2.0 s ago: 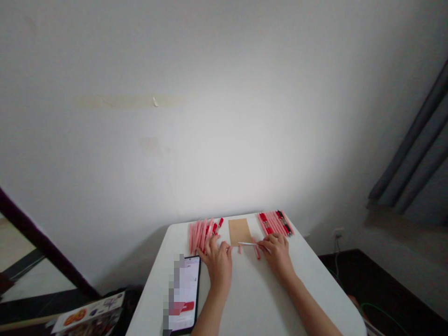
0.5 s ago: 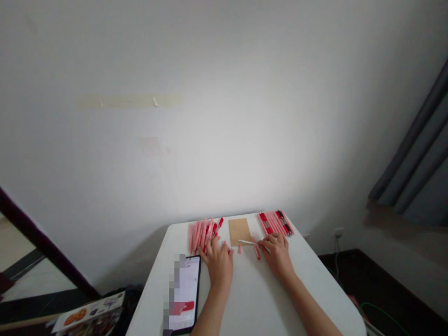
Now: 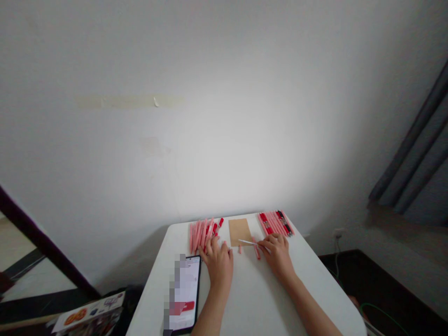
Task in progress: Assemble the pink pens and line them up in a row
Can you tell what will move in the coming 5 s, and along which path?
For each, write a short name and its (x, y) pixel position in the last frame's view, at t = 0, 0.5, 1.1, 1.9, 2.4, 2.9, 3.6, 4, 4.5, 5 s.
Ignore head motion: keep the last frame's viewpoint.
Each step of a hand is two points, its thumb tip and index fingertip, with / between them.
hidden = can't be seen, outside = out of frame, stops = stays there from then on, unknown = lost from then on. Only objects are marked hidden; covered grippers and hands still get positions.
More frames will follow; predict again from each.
white pen refill: (249, 242) (248, 243) (246, 248) (238, 236) (232, 241) stops
left hand: (228, 250)/(228, 245) (231, 250)/(229, 247) (237, 251)/(239, 247) (226, 244)/(227, 245) (227, 249)/(228, 248) (230, 253)/(228, 247) (221, 245)/(218, 238) stops
right hand: (260, 245)/(257, 244) (260, 245)/(257, 245) (259, 248)/(254, 245) (262, 244)/(256, 239) (263, 244)/(257, 241) (263, 244)/(257, 242) (265, 245)/(259, 242) (263, 245)/(259, 244) (258, 246)/(252, 242) (249, 252)/(241, 250)

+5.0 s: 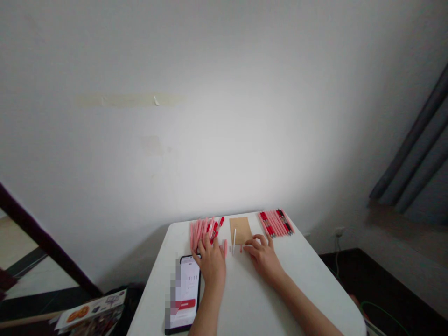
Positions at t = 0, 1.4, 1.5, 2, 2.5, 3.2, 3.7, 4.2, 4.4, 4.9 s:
left hand: (220, 245)/(217, 237) (240, 251)/(240, 248) (239, 250)/(240, 249) (238, 247)/(240, 246) (241, 249)/(242, 248) stops
right hand: (249, 251)/(241, 249) (258, 241)/(257, 239) (257, 242)/(256, 240) (258, 244)/(253, 242) (256, 246)/(250, 243) (252, 248)/(247, 246) stops

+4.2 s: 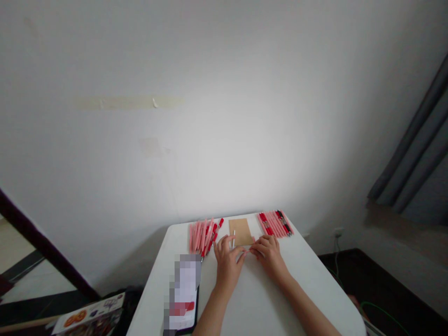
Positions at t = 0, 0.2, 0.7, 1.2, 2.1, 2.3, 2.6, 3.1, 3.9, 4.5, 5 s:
pink pen barrel: (256, 251) (256, 251) (256, 251) (256, 251) (254, 248) (253, 245) (252, 247) (251, 249) (252, 245) (257, 239) (257, 239)
right hand: (251, 250)/(249, 250) (251, 250)/(248, 249) (251, 251)/(247, 248) (259, 244)/(253, 241) (258, 245)/(253, 244) (258, 244)/(254, 242) (257, 245)/(252, 243) (254, 247)/(249, 244) (256, 245)/(251, 242) (259, 243)/(257, 239) (259, 243)/(257, 238)

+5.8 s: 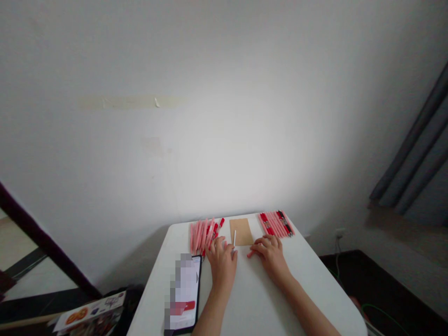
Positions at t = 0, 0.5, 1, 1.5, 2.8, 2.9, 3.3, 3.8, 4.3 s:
white pen refill: (234, 241) (235, 241) (238, 241) (245, 247) stops

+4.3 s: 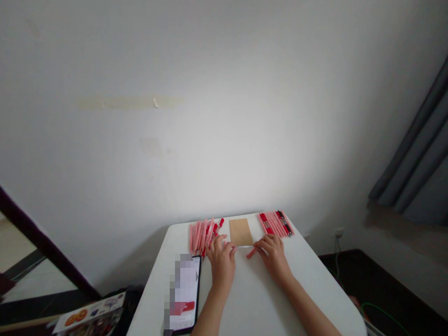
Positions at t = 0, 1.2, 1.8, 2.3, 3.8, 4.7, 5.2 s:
pink pen front grip section: hidden hidden hidden (226, 246) (235, 245) (241, 250) (239, 249)
left hand: (233, 247)/(235, 248) (237, 250)/(239, 250) (237, 248)/(237, 244) (226, 248)/(225, 244) (232, 245)/(234, 243) (240, 249)/(241, 248) (239, 249)/(240, 247)

